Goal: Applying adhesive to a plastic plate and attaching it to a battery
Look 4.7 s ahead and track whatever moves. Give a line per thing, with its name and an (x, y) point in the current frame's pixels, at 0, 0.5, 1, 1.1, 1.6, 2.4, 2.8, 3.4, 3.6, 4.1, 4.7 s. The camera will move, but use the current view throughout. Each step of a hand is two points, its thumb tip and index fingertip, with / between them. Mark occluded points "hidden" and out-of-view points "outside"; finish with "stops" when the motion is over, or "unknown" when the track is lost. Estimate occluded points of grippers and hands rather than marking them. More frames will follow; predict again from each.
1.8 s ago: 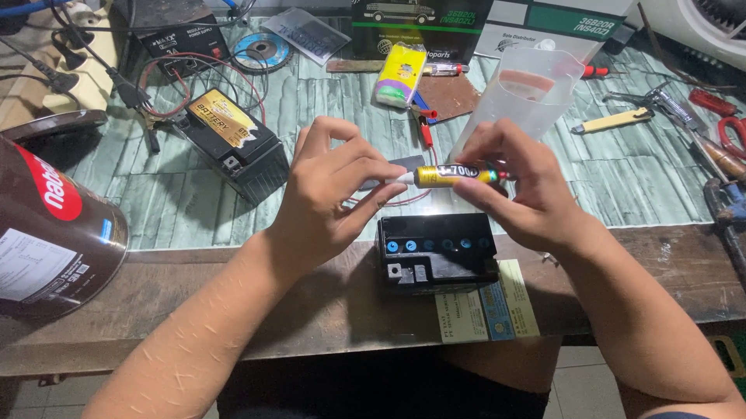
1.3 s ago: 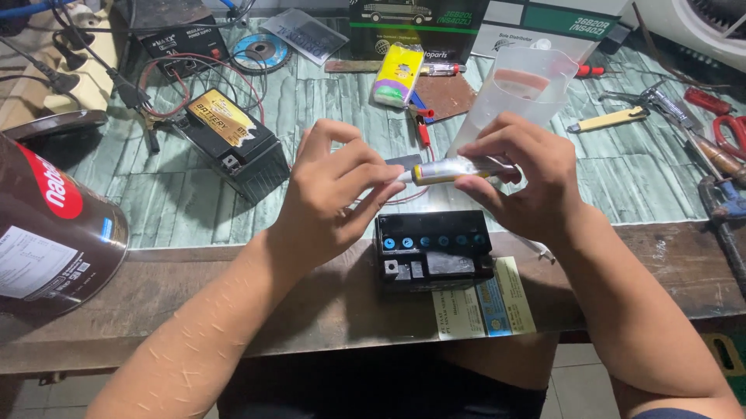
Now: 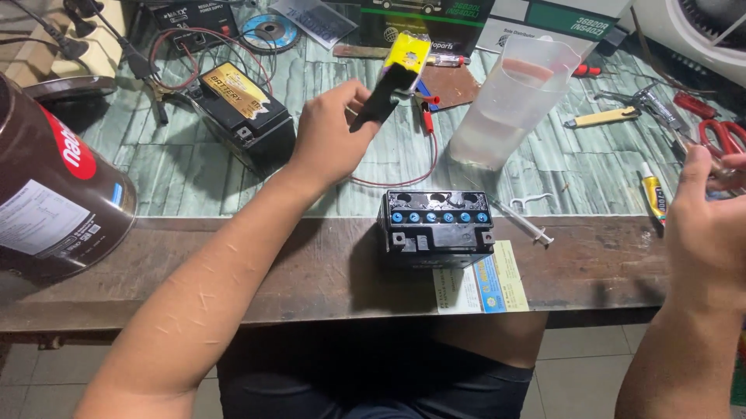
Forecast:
black plastic cover plate: (382, 98) (378, 113) (482, 150) (481, 168) (474, 188) (488, 165) (522, 160) (438, 201) (433, 204) (435, 206) (442, 203)
left hand: (381, 126)/(375, 119) (401, 127)/(387, 130) (414, 159)/(401, 111) (431, 182)/(423, 126) (438, 222)/(428, 164) (438, 197)/(422, 151) (453, 207)/(445, 158) (412, 155)/(414, 134) (400, 154)/(406, 132) (410, 201)/(418, 170) (413, 202)/(443, 180)
right hand: (689, 145)/(708, 152) (399, 150)/(420, 138) (494, 180)/(520, 144) (496, 192)/(523, 159) (494, 218)/(523, 188) (544, 190)/(552, 135) (506, 195)/(515, 138) (438, 216)/(447, 201) (438, 220)/(441, 206) (439, 220)/(450, 208) (535, 249)/(494, 212)

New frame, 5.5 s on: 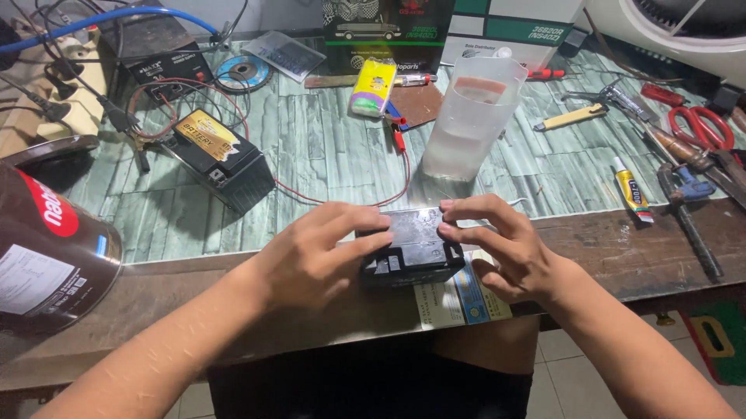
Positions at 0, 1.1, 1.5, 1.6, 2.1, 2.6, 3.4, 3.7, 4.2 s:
left hand: (357, 255)/(390, 235) (462, 215)/(484, 194) (470, 210)/(474, 210) (466, 217)/(473, 213) (425, 184)/(419, 187) (392, 172)/(380, 149) (389, 233)/(380, 193) (392, 234)/(386, 186) (380, 301)/(410, 233)
right hand: (478, 268)/(442, 231) (516, 202)/(556, 195) (473, 158)/(484, 150) (440, 140)/(439, 136) (397, 125)/(385, 150) (418, 157)/(431, 160) (423, 235)/(388, 208) (419, 230)/(385, 193) (449, 196)/(407, 176)

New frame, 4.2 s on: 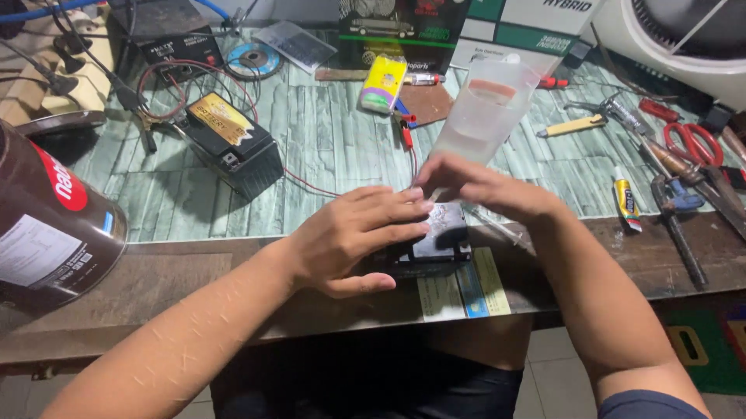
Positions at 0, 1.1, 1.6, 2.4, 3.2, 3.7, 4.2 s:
black plastic cover plate: (436, 219) (463, 220) (456, 226) (455, 225) (454, 221) (460, 225) (422, 223)
wooden-handled tool: (670, 161) (670, 161) (683, 163) (743, 155) (633, 173) stops
bent black metal rod: (681, 244) (681, 244) (681, 244) (681, 244) (683, 222) outside (526, 249)
left hand: (397, 289)/(427, 225) (432, 288)/(457, 231) (429, 286)/(452, 233) (426, 272)/(446, 234) (426, 267)/(445, 231) (425, 270)/(455, 234) (418, 279)/(419, 182)
right hand: (463, 193)/(420, 173) (718, 235)/(723, 242) (691, 174)/(698, 164) outside (680, 242)/(716, 263) outside (580, 285)/(572, 261)

